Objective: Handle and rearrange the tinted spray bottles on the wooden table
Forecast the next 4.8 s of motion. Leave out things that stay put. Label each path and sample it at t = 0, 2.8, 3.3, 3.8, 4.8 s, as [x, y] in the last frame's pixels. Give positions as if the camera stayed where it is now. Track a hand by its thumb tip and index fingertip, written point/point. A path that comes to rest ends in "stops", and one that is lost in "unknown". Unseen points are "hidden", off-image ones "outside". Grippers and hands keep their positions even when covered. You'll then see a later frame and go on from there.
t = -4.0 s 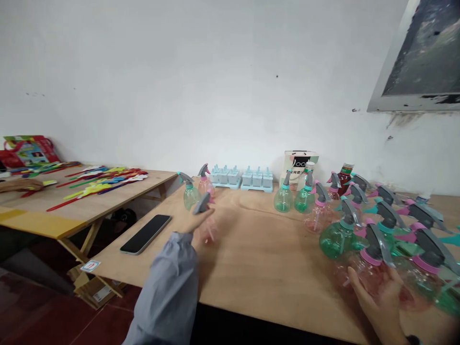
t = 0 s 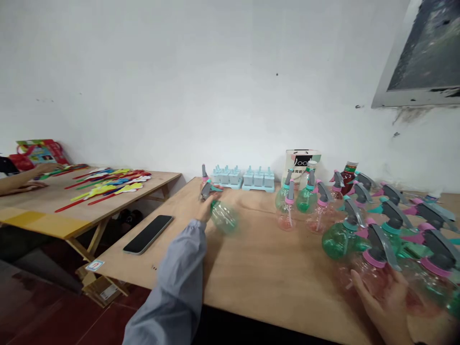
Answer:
green spray bottle: [222, 213] [292, 233] stops
pink spray bottle: [206, 182] [206, 182] [214, 193] [246, 229] [256, 242]
left hand: [220, 191]/[217, 186] [222, 185]/[212, 181] [218, 185]/[213, 178] [246, 201]/[249, 203] [252, 209]/[254, 220]

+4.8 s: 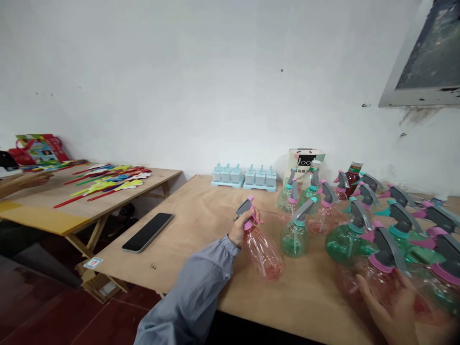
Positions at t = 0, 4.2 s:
green spray bottle: [295, 235] [261, 262]
pink spray bottle: [262, 247] [203, 185]
left hand: [254, 210]/[255, 220] [257, 222]/[261, 223]

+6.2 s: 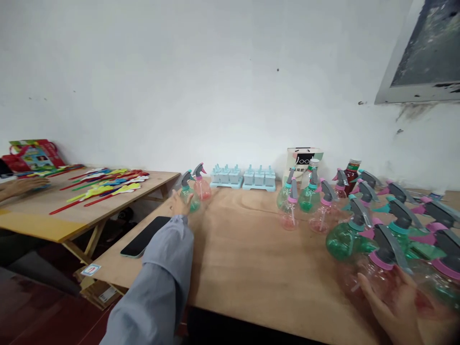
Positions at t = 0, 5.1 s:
green spray bottle: [285, 195] [264, 239]
left hand: [191, 192]/[178, 187] [267, 221]/[268, 207]

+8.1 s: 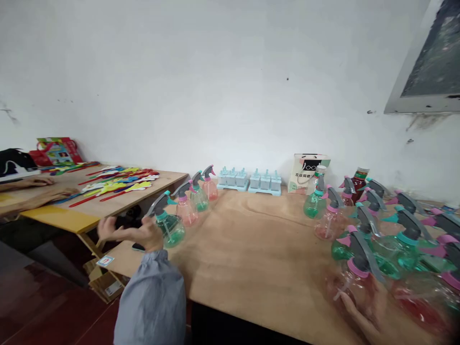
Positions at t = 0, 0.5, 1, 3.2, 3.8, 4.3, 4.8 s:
pink spray bottle: hidden [282, 245] [265, 244] [234, 224] [224, 189] [229, 187] [229, 187]
green spray bottle: [350, 241] [350, 241] [350, 241] [320, 245] [303, 240] [284, 236] [270, 245]

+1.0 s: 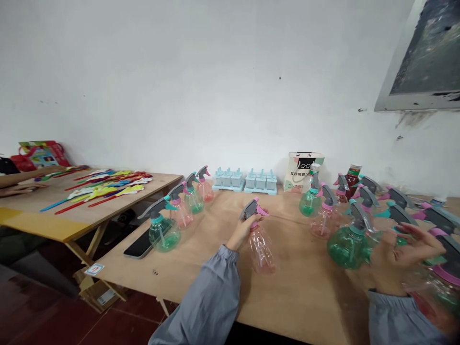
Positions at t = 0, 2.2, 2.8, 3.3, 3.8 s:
pink spray bottle: [260, 244] [229, 226] [218, 189] [224, 188] [224, 188]
green spray bottle: [348, 243] [315, 243] [299, 239] [280, 236] [266, 245]
left hand: [263, 214]/[262, 208] [241, 220]/[232, 209] [229, 180]/[225, 180] [271, 215]/[265, 196] [255, 210]/[259, 208]
right hand: [378, 230]/[399, 214] [311, 231]/[317, 226] [296, 240]/[305, 226] [278, 244]/[284, 222] [322, 220]/[346, 208]

